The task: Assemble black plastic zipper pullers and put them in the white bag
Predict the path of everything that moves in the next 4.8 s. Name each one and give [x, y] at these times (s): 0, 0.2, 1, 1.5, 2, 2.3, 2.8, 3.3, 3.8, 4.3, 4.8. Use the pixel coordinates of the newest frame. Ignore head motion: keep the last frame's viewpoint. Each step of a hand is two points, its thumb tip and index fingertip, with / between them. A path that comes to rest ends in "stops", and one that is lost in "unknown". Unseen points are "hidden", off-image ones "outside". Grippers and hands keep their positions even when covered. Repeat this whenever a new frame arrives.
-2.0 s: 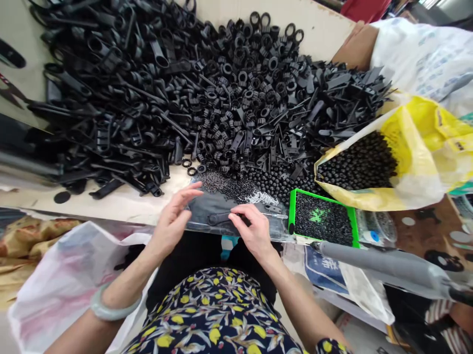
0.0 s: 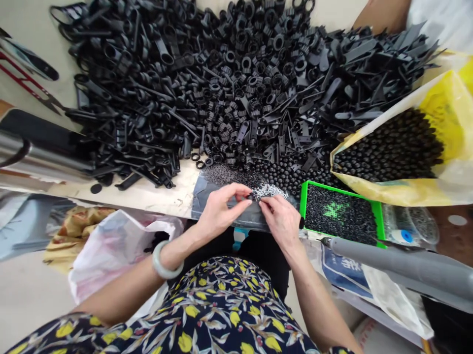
black ring-ended zipper puller: [248, 200] [229, 216] [231, 215] [231, 214] [232, 215] [230, 216] [232, 216] [232, 217] [232, 217] hidden hidden
grey electric screwdriver: [403, 269] [403, 269] [403, 269] [403, 269] [403, 269] [400, 256] [289, 217] [260, 204] [251, 205] [239, 200] [241, 244]
left hand: [250, 201]/[252, 193] [237, 216]/[240, 209] [239, 214]/[242, 210] [239, 212]/[242, 205] [241, 213]/[242, 210] [239, 213]/[242, 210] [239, 212]/[242, 212] [239, 212]/[241, 216] [238, 212]/[241, 213] [238, 211]/[239, 216] [240, 214]/[241, 212]
right hand: [262, 202]/[261, 202] [262, 202]/[261, 205] [249, 213]/[246, 213] [243, 214]/[239, 212] [269, 248]/[263, 241] [335, 249]/[390, 226] [255, 215]/[267, 188] [241, 195]/[251, 193] [238, 195]/[249, 196] [228, 195]/[240, 200] [246, 217]/[253, 208]

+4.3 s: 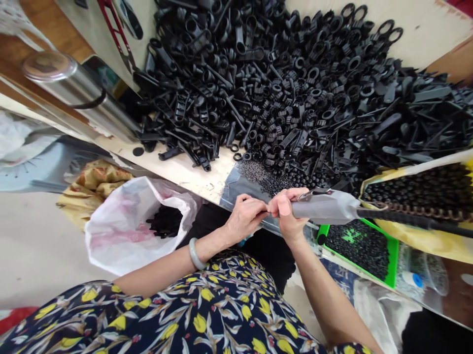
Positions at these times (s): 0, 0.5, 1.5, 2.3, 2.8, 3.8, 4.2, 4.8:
grey electric screwdriver: [319, 206] [363, 265] [444, 333] [405, 279] stops
left hand: [268, 211]/[267, 216] [269, 214]/[268, 212] [237, 185]/[237, 185] [245, 186]/[244, 189] [249, 196]/[246, 201] [254, 202]/[250, 205] [252, 199]/[248, 203] [251, 200]/[246, 208]
right hand: [277, 195]/[283, 203] [306, 221]/[313, 215] [296, 228]/[299, 223] [262, 187]/[259, 188] [253, 201]/[250, 199] [255, 205]/[251, 202] stops

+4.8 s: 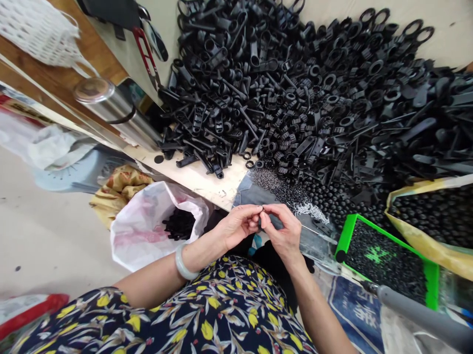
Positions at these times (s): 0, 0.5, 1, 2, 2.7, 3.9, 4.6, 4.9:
black ring-ended zipper puller: [217, 168] [217, 168] [217, 168] [220, 176] [231, 181] [255, 222] stops
small black plastic pin: [260, 218] [262, 216] [262, 210] [271, 219] [270, 221] hidden hidden hidden
left hand: [264, 210]/[258, 218] [264, 209]/[263, 214] [265, 211]/[263, 213] [226, 191]/[227, 195] [237, 188]/[230, 190] [262, 236]/[264, 227] stops
right hand: [264, 214]/[262, 210] [265, 213]/[265, 209] [265, 215]/[264, 210] [265, 218]/[265, 215] [264, 221]/[263, 219] [262, 230]/[257, 225] stops

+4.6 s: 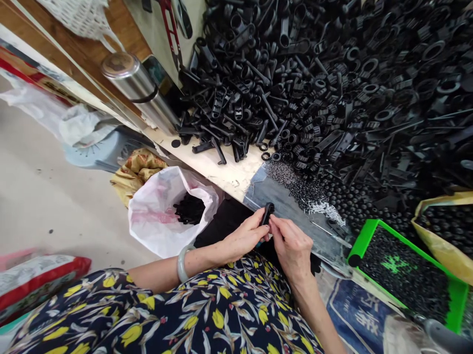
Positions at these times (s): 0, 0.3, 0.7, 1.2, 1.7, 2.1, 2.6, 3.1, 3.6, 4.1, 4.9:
left hand: [273, 230]/[277, 221] [270, 230]/[276, 220] [269, 230]/[275, 222] [269, 230]/[275, 219] [269, 229]/[276, 218] [267, 229]/[275, 216] [265, 228]/[272, 208] [266, 231]/[272, 210] [269, 228]/[273, 216] [267, 227]/[273, 218] [265, 225]/[272, 210]
right hand: [274, 224]/[270, 218] [275, 224]/[270, 218] [274, 222]/[270, 219] [273, 221]/[269, 219] [274, 221]/[269, 216] [272, 220]/[268, 215] [271, 218]/[269, 218] [274, 216]/[272, 219] [275, 217]/[270, 216] [271, 216]/[269, 218] [272, 213]/[270, 217]

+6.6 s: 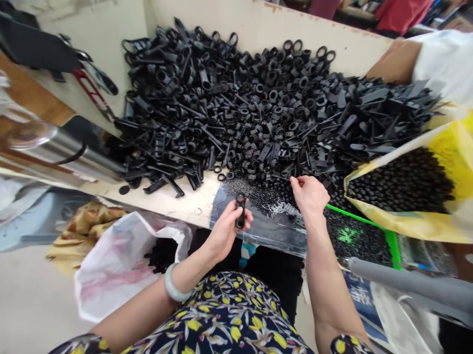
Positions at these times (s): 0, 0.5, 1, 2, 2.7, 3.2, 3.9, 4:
black ring-ended zipper puller: [240, 211] [237, 209] [238, 218] [243, 218] [246, 225] [243, 226] [222, 221] [222, 222]
flat black plastic lever: [298, 177] [248, 210] [246, 225] hidden hidden hidden hidden hidden
left hand: [245, 206]/[247, 203] [244, 214]/[245, 207] [243, 216]/[246, 214] [250, 217]/[253, 217] [253, 233]/[256, 237] [247, 235]/[253, 229] [229, 224]/[232, 224] [230, 225]/[233, 226]
right hand: [292, 177]/[295, 181] [256, 221]/[251, 209] [248, 236]/[247, 221] [246, 235]/[246, 220] [247, 225]/[246, 227] [240, 234]/[237, 218] [228, 238]/[227, 238] [229, 239]/[228, 241]

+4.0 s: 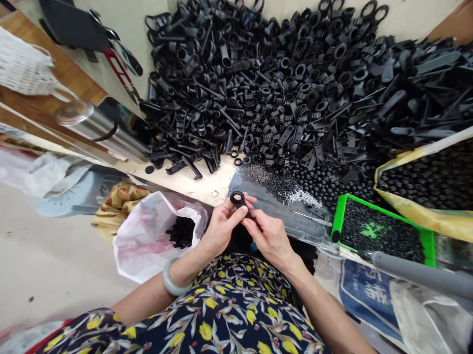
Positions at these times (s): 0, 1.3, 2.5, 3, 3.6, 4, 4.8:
black ring-ended zipper puller: [241, 205] [258, 197] [258, 197] [258, 197] [258, 197] hidden hidden
left hand: [250, 207]/[252, 209] [306, 181]/[303, 183] [276, 213]/[279, 210] stops
right hand: [247, 221]/[246, 224] [289, 226]/[285, 224] [295, 206]/[292, 209] [291, 204]/[288, 201] [291, 207]/[289, 205] [287, 205]/[286, 206] [285, 213]/[278, 210]

